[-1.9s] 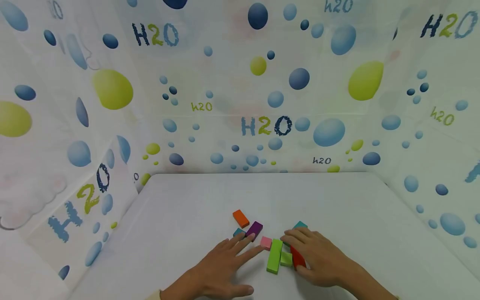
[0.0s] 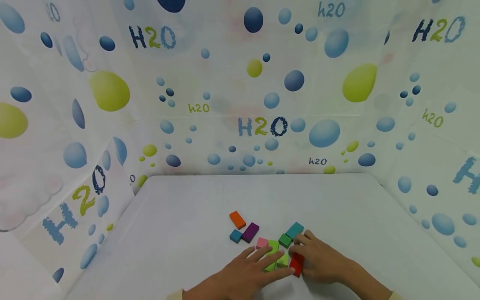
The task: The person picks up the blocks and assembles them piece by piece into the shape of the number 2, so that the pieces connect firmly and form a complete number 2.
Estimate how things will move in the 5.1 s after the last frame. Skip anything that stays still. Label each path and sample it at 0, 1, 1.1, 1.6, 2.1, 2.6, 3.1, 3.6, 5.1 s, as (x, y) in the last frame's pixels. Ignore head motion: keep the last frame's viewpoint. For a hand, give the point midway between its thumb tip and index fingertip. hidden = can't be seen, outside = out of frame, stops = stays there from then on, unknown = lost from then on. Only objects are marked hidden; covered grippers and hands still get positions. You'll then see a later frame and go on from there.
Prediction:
red rectangular block: (296, 264) (298, 266) (298, 266) (296, 268) (294, 272) (289, 280) (283, 283) (278, 285) (277, 286)
left hand: (280, 288) (276, 289) (276, 289) (271, 283) (261, 277) (256, 272) stops
right hand: (287, 264) (293, 266) (294, 267) (292, 270) (291, 275) (287, 283) (282, 288) (277, 291) (272, 289)

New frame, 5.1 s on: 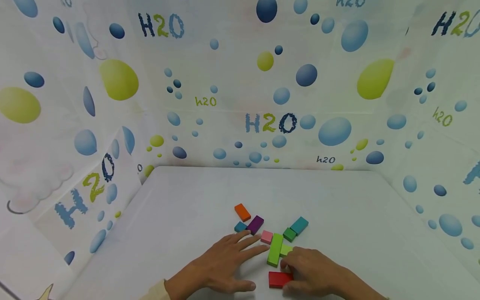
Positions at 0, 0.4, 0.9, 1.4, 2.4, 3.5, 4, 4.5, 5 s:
long lime green block: (275, 249) (275, 249) (275, 249) (275, 249) (274, 251) (273, 251) (271, 251) (269, 253) (266, 254)
right hand: (276, 282) (274, 268) (274, 258) (271, 254) (269, 246) (270, 245) (270, 250) (270, 254) (266, 255)

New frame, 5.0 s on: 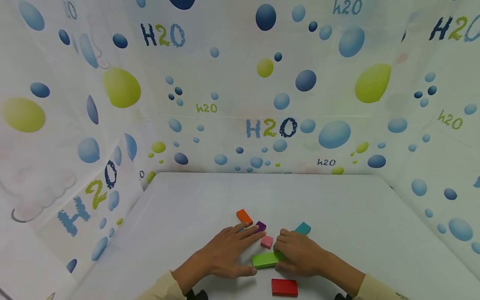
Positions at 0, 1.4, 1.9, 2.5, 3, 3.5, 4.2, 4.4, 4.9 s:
long lime green block: (269, 260) (260, 268) (256, 271) (256, 281) (256, 285) (257, 288) stops
right hand: (269, 261) (260, 271) (258, 275) (258, 283) (257, 289) (258, 293) (258, 294) (258, 291) (261, 281)

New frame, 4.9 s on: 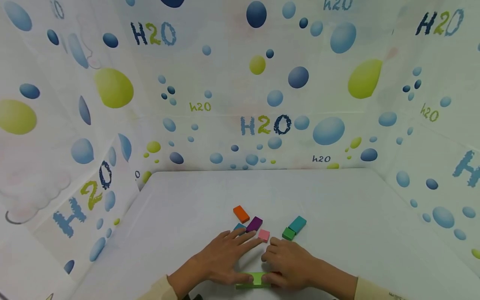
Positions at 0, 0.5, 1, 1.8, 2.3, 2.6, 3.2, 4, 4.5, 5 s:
long teal block: (297, 224) (297, 224) (297, 224) (297, 224) (297, 224) (297, 224) (296, 225) (291, 223) (280, 231) (273, 238)
left hand: (254, 257) (258, 252) (258, 246) (265, 239) (268, 238) unknown
right hand: (257, 272) (260, 261) (267, 248) (281, 232) (286, 231) (291, 228) (292, 227) (288, 226) (277, 233) (271, 239)

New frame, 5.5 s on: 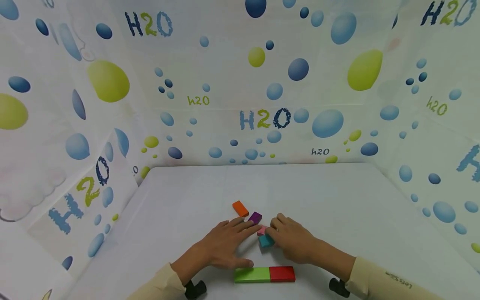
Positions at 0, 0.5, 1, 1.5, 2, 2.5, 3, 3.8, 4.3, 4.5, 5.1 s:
long teal block: (266, 241) (259, 246) (253, 252) (249, 255) (247, 257) (246, 257) (248, 258) stops
purple rectangular block: (254, 219) (254, 219) (254, 219) (254, 219) (254, 219) (254, 219) (254, 219) (254, 219) (254, 219) (254, 219) (249, 228)
right hand: (265, 241) (257, 245) (251, 252) (246, 256) (244, 257) (243, 258) (248, 257) (256, 237) (255, 226) (253, 223) (247, 221)

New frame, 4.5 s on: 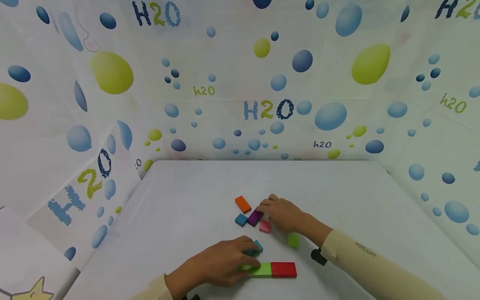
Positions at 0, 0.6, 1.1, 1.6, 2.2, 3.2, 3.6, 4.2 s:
purple rectangular block: (255, 217) (255, 217) (255, 218) (257, 215) (258, 216) (265, 231) (265, 235) (265, 239)
right hand: (257, 216) (250, 214) (250, 216) (254, 214) (256, 215) (264, 229) (263, 232) (262, 235)

